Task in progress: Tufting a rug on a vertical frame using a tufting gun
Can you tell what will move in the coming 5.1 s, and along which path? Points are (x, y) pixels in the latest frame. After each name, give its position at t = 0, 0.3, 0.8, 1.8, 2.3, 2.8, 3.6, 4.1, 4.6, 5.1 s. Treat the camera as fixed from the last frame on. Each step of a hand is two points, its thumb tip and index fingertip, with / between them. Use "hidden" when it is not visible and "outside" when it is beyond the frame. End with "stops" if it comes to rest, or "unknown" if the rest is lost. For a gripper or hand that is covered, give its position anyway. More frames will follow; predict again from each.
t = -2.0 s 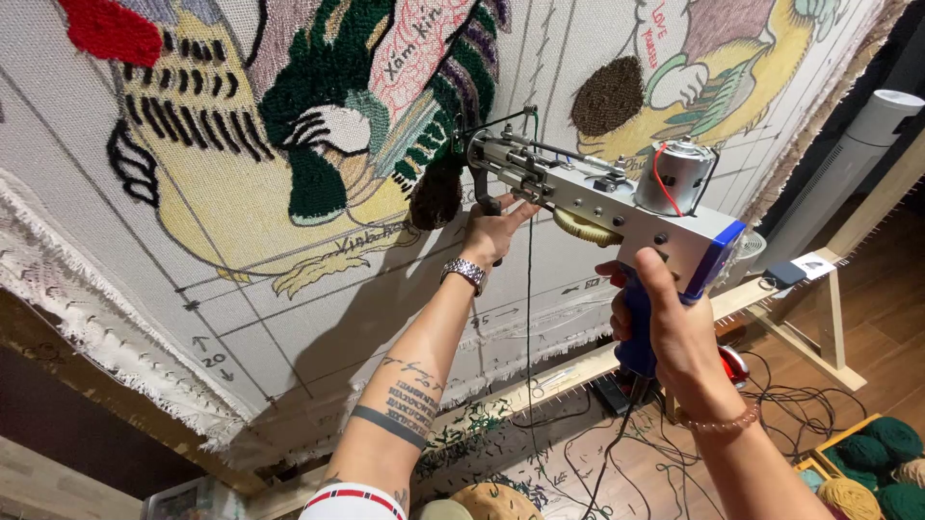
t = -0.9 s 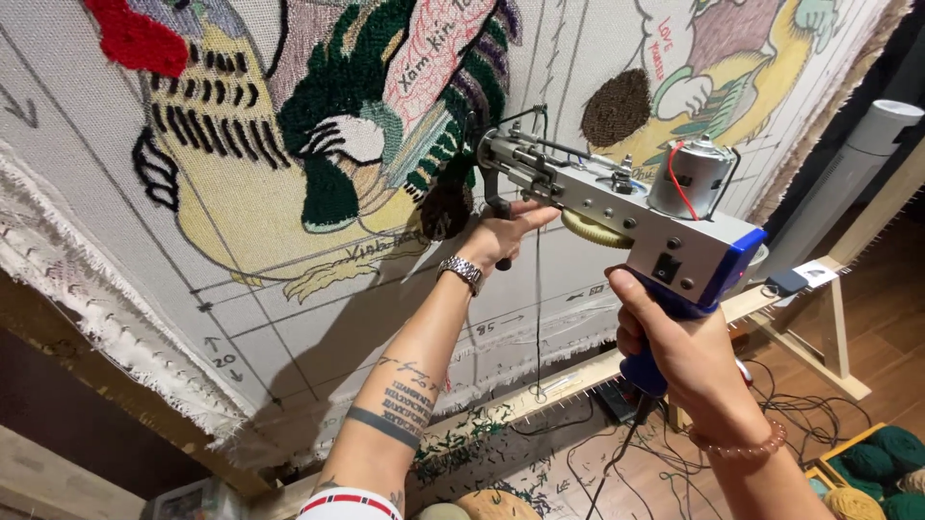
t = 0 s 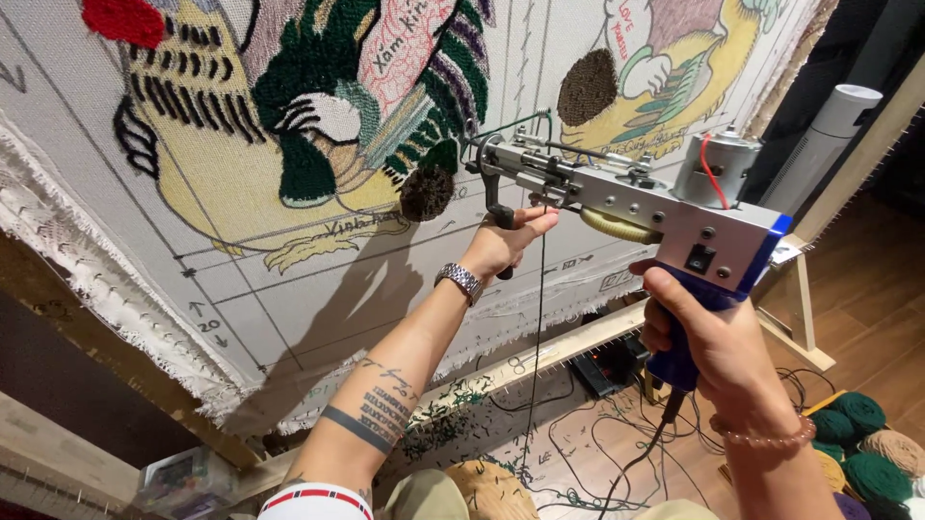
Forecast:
silver and blue tufting gun: (659, 212) (644, 209) (601, 196) (564, 182) (607, 188) (673, 205) (691, 214) (681, 218) (646, 214) (630, 207)
left hand: (553, 219)/(557, 215) (548, 219)/(552, 217) (536, 205)/(531, 202) (512, 188)/(503, 185) (529, 193)/(536, 199) (563, 209)/(547, 219) (458, 141)/(458, 135) (485, 185)/(481, 192) (549, 213)/(550, 214) (539, 215)/(537, 220)
right hand: (651, 274)/(639, 271) (634, 271)/(638, 278) (583, 245)/(603, 273) (539, 224)/(542, 246) (588, 241)/(579, 241) (658, 265)/(642, 257) (681, 275)/(664, 267) (674, 278)/(666, 273) (637, 272)/(621, 270) (619, 263)/(607, 264)

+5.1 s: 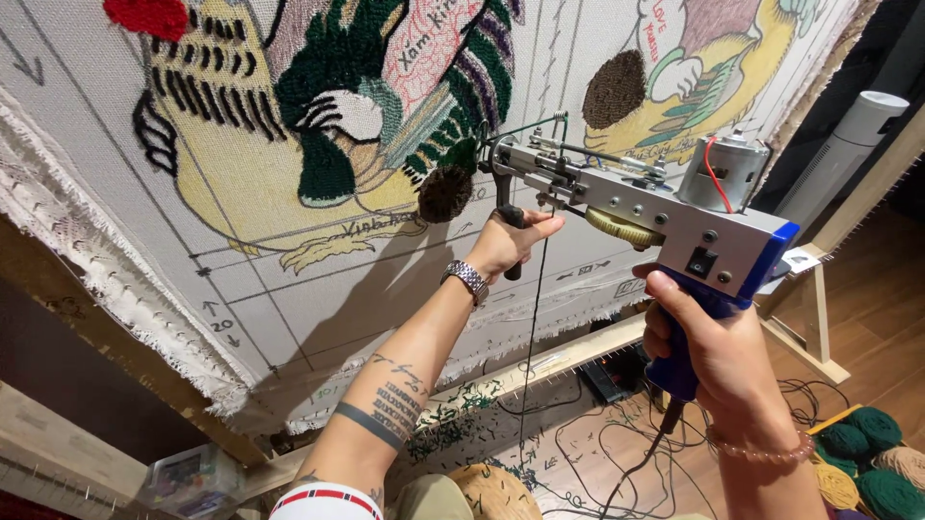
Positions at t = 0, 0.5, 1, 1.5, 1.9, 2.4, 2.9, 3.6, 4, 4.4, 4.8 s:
silver and blue tufting gun: (662, 215) (609, 201) (588, 199) (598, 195) (665, 218) (712, 230) (681, 231) (623, 208) (592, 200) (595, 193) (637, 202)
left hand: (561, 220)/(558, 225) (543, 206)/(534, 203) (525, 199)/(518, 197) (532, 192)/(523, 188) (567, 216)/(567, 216) (595, 229)/(597, 223) (578, 237)/(574, 238) (561, 215)/(552, 207) (540, 203)/(531, 198) (537, 196)/(531, 189) (562, 205)/(554, 196)
right hand: (653, 276)/(639, 276) (591, 254)/(603, 280) (568, 246)/(571, 270) (576, 241)/(573, 257) (649, 281)/(639, 282) (700, 297)/(680, 293) (672, 300)/(666, 298) (609, 265)/(626, 295) (573, 246)/(589, 283) (578, 241)/(588, 273) (618, 255)/(627, 275)

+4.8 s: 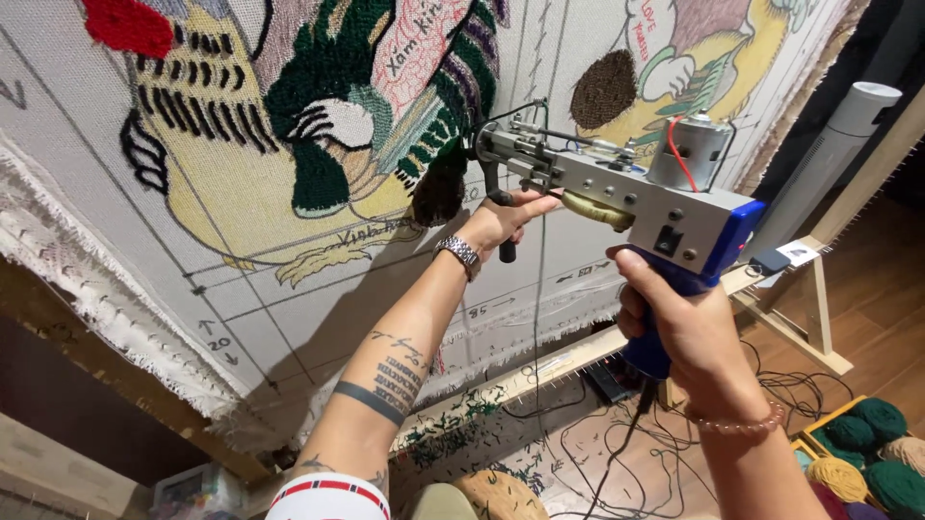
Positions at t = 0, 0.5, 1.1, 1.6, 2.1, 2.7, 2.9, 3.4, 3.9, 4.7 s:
silver and blue tufting gun: (633, 196) (727, 215) (701, 229) (671, 221) (612, 204) (604, 195) (611, 201) (604, 194) (691, 212) (723, 242)
left hand: (558, 202)/(550, 194) (597, 214)/(592, 219) (586, 239)/(583, 239) (577, 234)/(575, 235) (553, 210)/(547, 205) (540, 200)/(529, 199) (547, 197)/(537, 195) (540, 188)/(530, 187) (575, 218)/(581, 215) (600, 250)/(595, 250)
right hand: (616, 249)/(626, 269) (723, 287)/(697, 278) (700, 298)/(678, 292) (668, 288)/(654, 286) (604, 255)/(617, 282) (589, 241)/(586, 262) (596, 245)/(601, 274) (590, 241)/(601, 269) (689, 269)/(673, 266) (729, 311)/(702, 299)

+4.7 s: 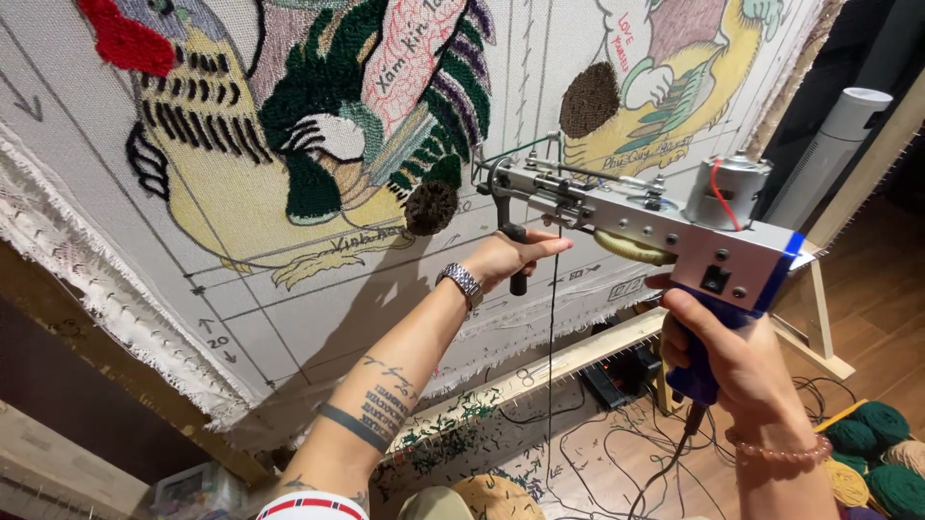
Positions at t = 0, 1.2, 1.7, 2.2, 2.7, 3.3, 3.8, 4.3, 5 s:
silver and blue tufting gun: (673, 235) (625, 225) (666, 244) (706, 260) (727, 267) (714, 278) (711, 288) (730, 265) (716, 262)
left hand: (568, 246)/(566, 247) (544, 236)/(537, 237) (566, 247)/(564, 244) (535, 229)/(527, 215) (486, 161)/(473, 122) (450, 141)/(446, 76) (452, 133)/(407, 42) (454, 158)/(414, 79) (414, 295)/(395, 233)
right hand: (670, 295)/(652, 287) (611, 272)/(618, 290) (659, 302)/(663, 309) (701, 317)/(678, 308) (719, 325)/(703, 317) (707, 335)/(709, 334) (707, 346)/(707, 341) (724, 329)/(708, 318) (723, 329)/(686, 317)

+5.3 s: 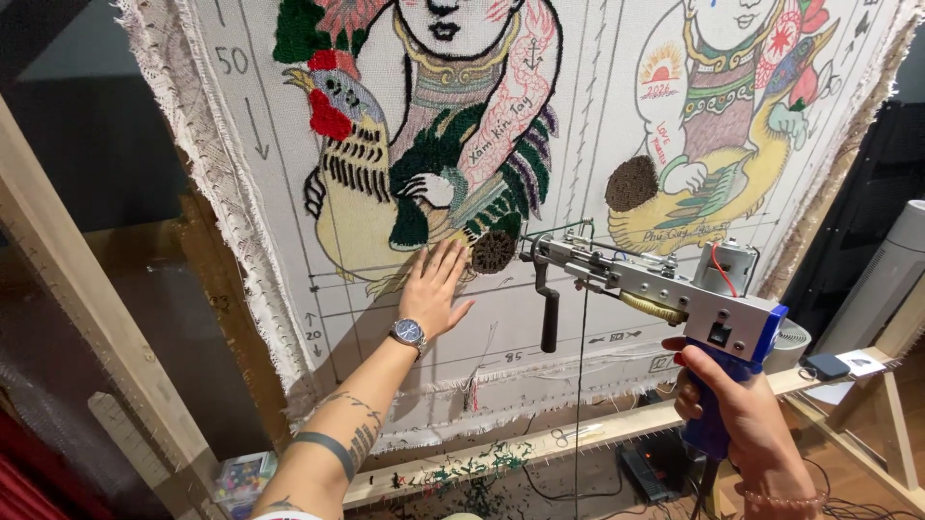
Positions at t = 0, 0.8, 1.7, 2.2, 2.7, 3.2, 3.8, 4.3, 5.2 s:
silver and blue tufting gun: (685, 299) (661, 296) (672, 306) (670, 320) (695, 246) (687, 176) (702, 149) (693, 155) (644, 165)
left hand: (477, 300)/(466, 247) (480, 292)/(467, 240) (532, 308)/(529, 308) (559, 314)/(564, 311) (556, 247)/(563, 257) (547, 193)/(550, 201) (572, 177)/(567, 190) (563, 183)/(557, 189) (530, 189)/(520, 202)
right hand: (688, 350)/(665, 342) (666, 343)/(645, 337) (681, 351)/(656, 344) (684, 364)/(649, 353) (708, 276)/(703, 294) (689, 197)/(701, 220) (712, 167)/(726, 191) (710, 176)/(697, 193) (659, 177)/(659, 192)

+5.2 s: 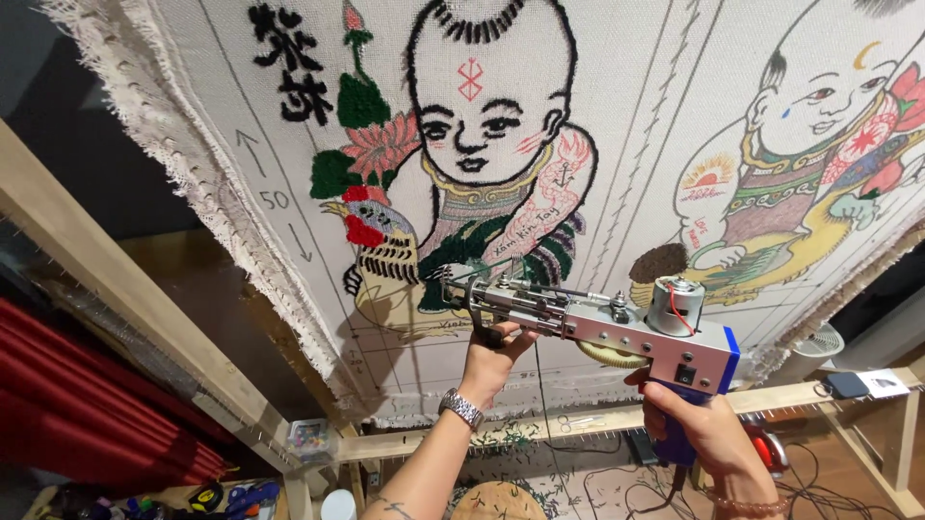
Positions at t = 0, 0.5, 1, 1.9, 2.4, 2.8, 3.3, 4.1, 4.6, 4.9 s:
silver and blue tufting gun: (645, 344) (682, 364) (670, 367) (632, 391) (623, 396) (622, 399) (623, 402) (615, 389) stops
left hand: (533, 332)/(526, 326) (553, 355)/(552, 359) (551, 350)/(545, 348) (525, 350)/(519, 342) (517, 352)/(518, 345) (518, 351)/(518, 341) (522, 352)/(521, 342) (519, 341)/(519, 336) stops
right hand: (647, 386)/(647, 393) (690, 409)/(703, 426) (670, 414)/(677, 431) (604, 442)/(610, 448) (596, 453)/(610, 469) (590, 458)/(606, 467) (591, 458)/(604, 468) (576, 448)/(590, 451) (567, 448)/(583, 445) (572, 452)/(585, 453)

